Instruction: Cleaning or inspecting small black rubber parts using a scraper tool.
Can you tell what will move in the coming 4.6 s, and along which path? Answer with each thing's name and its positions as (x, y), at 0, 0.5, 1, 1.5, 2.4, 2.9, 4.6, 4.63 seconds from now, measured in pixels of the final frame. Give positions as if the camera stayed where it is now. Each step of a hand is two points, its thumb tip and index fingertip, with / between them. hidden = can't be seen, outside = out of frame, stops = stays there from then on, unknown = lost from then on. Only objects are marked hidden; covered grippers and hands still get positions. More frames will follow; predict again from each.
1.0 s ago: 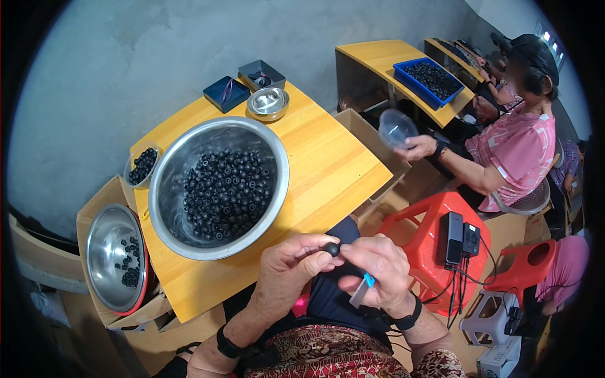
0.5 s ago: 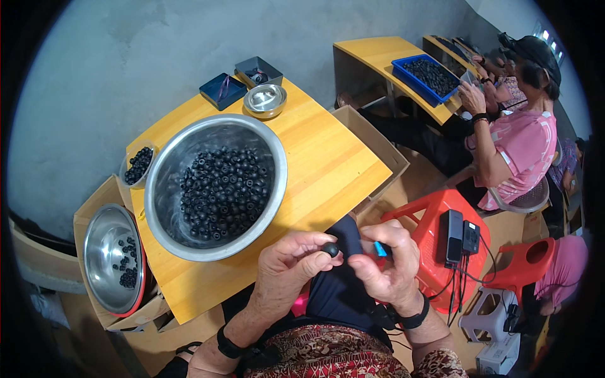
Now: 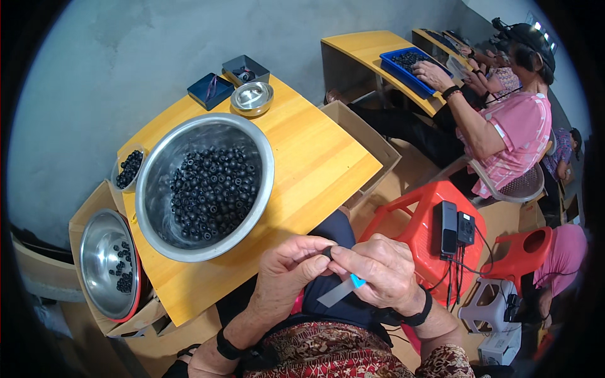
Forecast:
metal scraper blade with blue handle: (344, 288) (340, 269) (338, 266) (334, 271) (335, 270) (337, 269) stops
left hand: (324, 263)/(331, 245) (326, 267)/(334, 249) (325, 268)/(329, 251) (322, 269)/(329, 259) (319, 265)/(327, 253) stops
right hand: (336, 268)/(337, 248) (341, 276)/(351, 254) (339, 273)/(349, 252) (337, 277)/(345, 256) (338, 275)/(346, 255) (336, 276)/(345, 256) (333, 273)/(345, 248) (333, 273)/(345, 248)

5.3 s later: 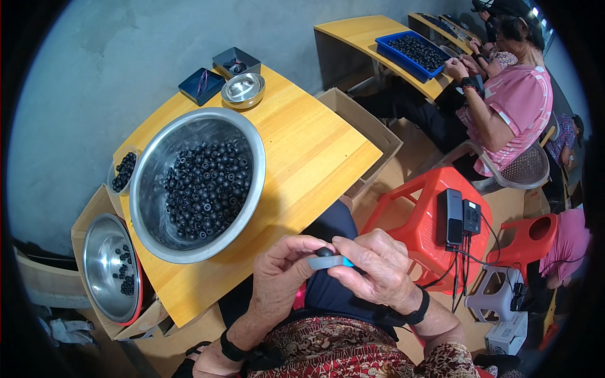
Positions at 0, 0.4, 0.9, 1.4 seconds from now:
metal scraper blade with blue handle: (334, 262) (330, 263) (353, 257) (332, 283)
right hand: (330, 268)/(340, 243) (330, 269)/(338, 242) (340, 259)/(350, 232) (341, 267)/(332, 247)

